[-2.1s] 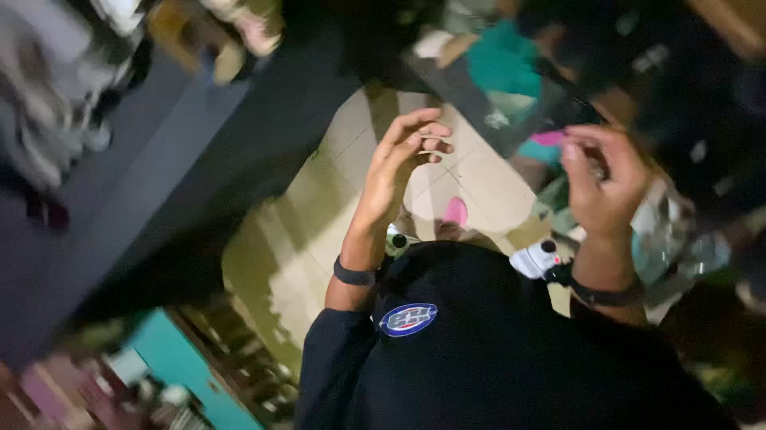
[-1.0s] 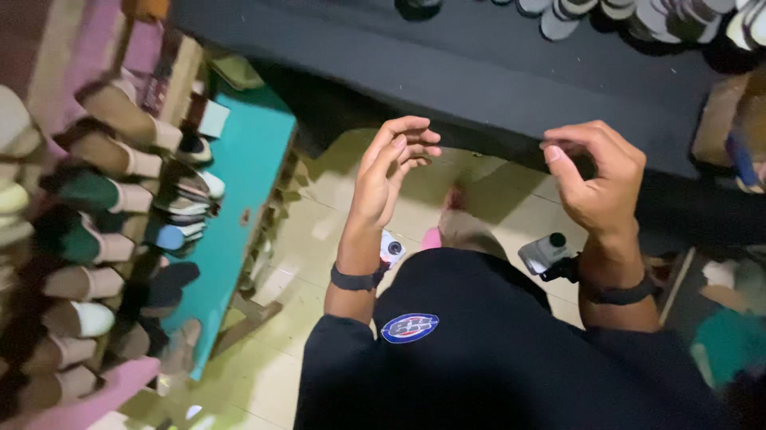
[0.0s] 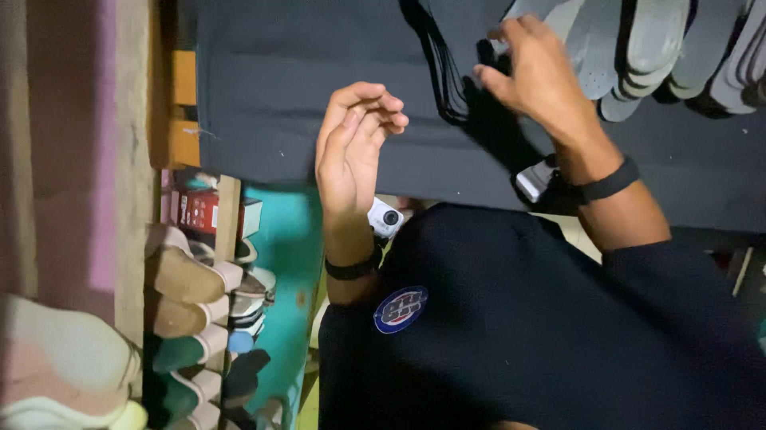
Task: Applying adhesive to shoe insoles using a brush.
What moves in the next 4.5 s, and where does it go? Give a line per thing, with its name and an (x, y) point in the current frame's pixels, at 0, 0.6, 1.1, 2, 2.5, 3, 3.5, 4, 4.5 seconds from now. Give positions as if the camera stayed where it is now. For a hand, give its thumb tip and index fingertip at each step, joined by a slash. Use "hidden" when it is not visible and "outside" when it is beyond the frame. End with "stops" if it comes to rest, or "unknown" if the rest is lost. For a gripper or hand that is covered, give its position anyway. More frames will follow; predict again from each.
dark gray insole: (464, 42) (477, 29) (514, 60) (627, 170) (645, 200) (691, 204) (667, 215) (670, 223) (673, 228)
left hand: (351, 115)/(376, 90) (341, 94)/(370, 79) (453, 88)/(474, 45) outside outside outside outside outside outside
right hand: (480, 69)/(496, 32) (470, 82)/(489, 29) (539, 115)/(580, 71) outside outside outside outside outside outside

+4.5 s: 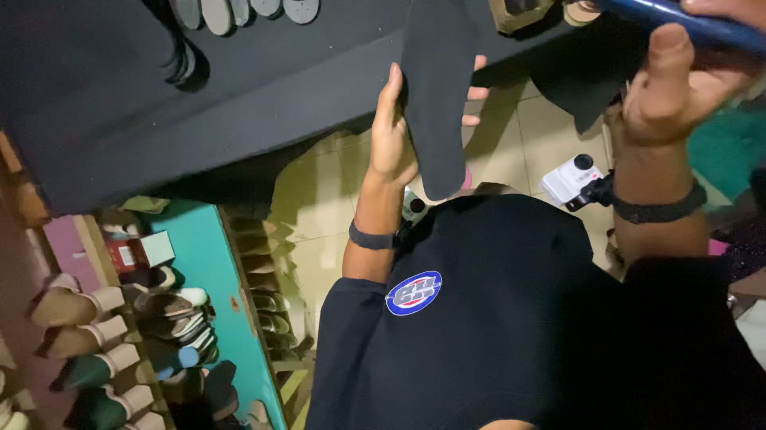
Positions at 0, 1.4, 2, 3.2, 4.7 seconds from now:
dark gray insole: (437, 90) (434, 62) (420, 55) (436, 59) (441, 71)
blue-handled glue brush: (664, 14) (518, 79) (500, 97) (525, 65) (577, 55)
left hand: (392, 68)/(459, 46) (378, 49)/(453, 39) (356, 35)/(439, 17) (376, 30)/(457, 17) (379, 35)/(461, 13)
right hand: (654, 34)/(682, 19) (506, 107)/(521, 87) (481, 126)/(498, 104) (501, 101)/(523, 87) (550, 85)/(569, 72)

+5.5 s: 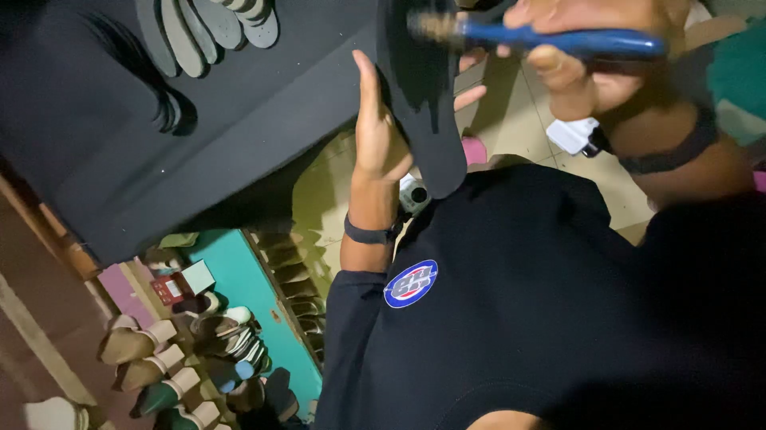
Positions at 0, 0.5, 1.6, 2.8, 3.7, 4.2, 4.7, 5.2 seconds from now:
dark gray insole: (419, 78) (414, 81) (395, 85) (421, 89) (418, 68) (408, 72) (408, 79) (402, 85)
blue-handled glue brush: (536, 38) (521, 83) (473, 175) (557, 90) (521, 142) (518, 172) (518, 175) (512, 125)
left hand: (354, 60)/(438, 29) (346, 61)/(424, 24) (333, 66)/(394, 28) (348, 50)/(441, 34) (350, 40)/(427, 6) (336, 41)/(409, 10) (339, 48)/(408, 19) (328, 54)/(403, 23)
right hand: (524, 78)/(526, 69) (517, 102)/(522, 87) (463, 190)/(469, 178) (556, 118)/(557, 97) (513, 159)/(515, 143) (511, 184)/(512, 165) (503, 189)/(509, 168) (515, 145)/(516, 118)

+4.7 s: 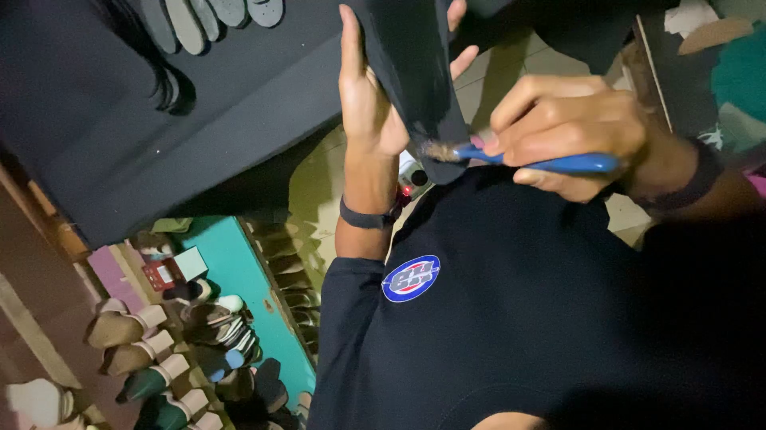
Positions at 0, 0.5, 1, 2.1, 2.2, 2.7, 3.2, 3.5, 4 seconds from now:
dark gray insole: (410, 60) (404, 66) (406, 63) (407, 57) (403, 57) (398, 44) (390, 38) stops
blue-handled glue brush: (519, 158) (515, 107) (530, 87) (533, 81) (506, 101) (536, 131) (531, 149) (531, 145) (534, 140)
left hand: (341, 23)/outside (329, 29)/(407, 0) (332, 32)/outside (325, 19)/outside (322, 12)/outside (314, 6)/outside outside outside outside
right hand: (503, 172)/(510, 150) (518, 127)/(519, 99) (534, 82)/(528, 68) (527, 119)/(548, 85) (494, 140)/(515, 117) (522, 161)/(531, 135) (516, 176)/(527, 150) (518, 166)/(533, 139) (521, 160)/(532, 137)

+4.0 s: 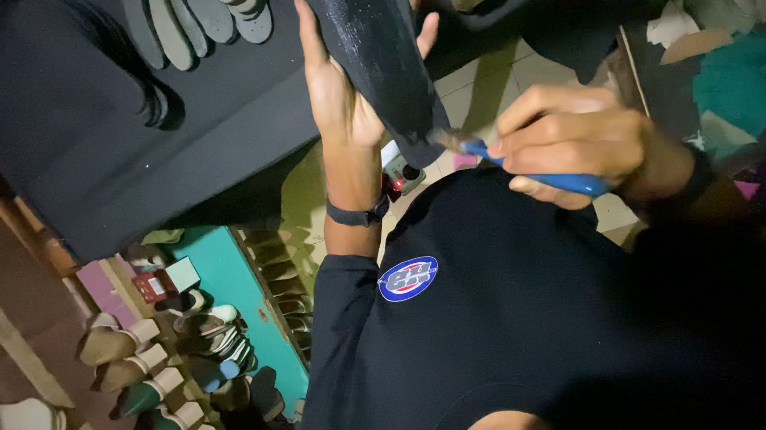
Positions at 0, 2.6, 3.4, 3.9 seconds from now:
dark gray insole: (377, 54) (412, 89) (399, 109) (365, 112)
blue-handled glue brush: (517, 162) (585, 153) (552, 174) (486, 200)
left hand: (294, 8)/outside (321, 24)/(366, 45) (303, 51)/(378, 42) (275, 57)/(342, 58)
right hand: (505, 181)/(515, 159) (556, 182)/(571, 157) (542, 205)/(565, 177) (472, 216)/(491, 199)

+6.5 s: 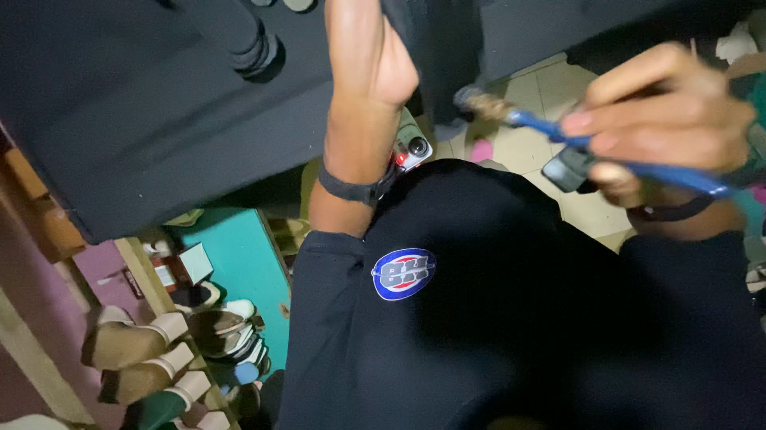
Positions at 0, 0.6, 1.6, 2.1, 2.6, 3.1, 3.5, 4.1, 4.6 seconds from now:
dark gray insole: hidden (426, 33) (436, 36) (429, 42) (423, 45) (465, 72) (445, 69) (454, 73) (471, 83)
blue-handled glue brush: (589, 143) (563, 135) (594, 140) (575, 161) (572, 160) (609, 97) (546, 143) (572, 106) (605, 78)
right hand: (579, 175)/(600, 145) (555, 157)/(573, 131) (590, 163)/(607, 131) (566, 184)/(580, 155) (562, 185)/(578, 160) (617, 123)/(599, 108) (534, 156)/(555, 139) (549, 127)/(574, 107) (581, 103)/(607, 80)

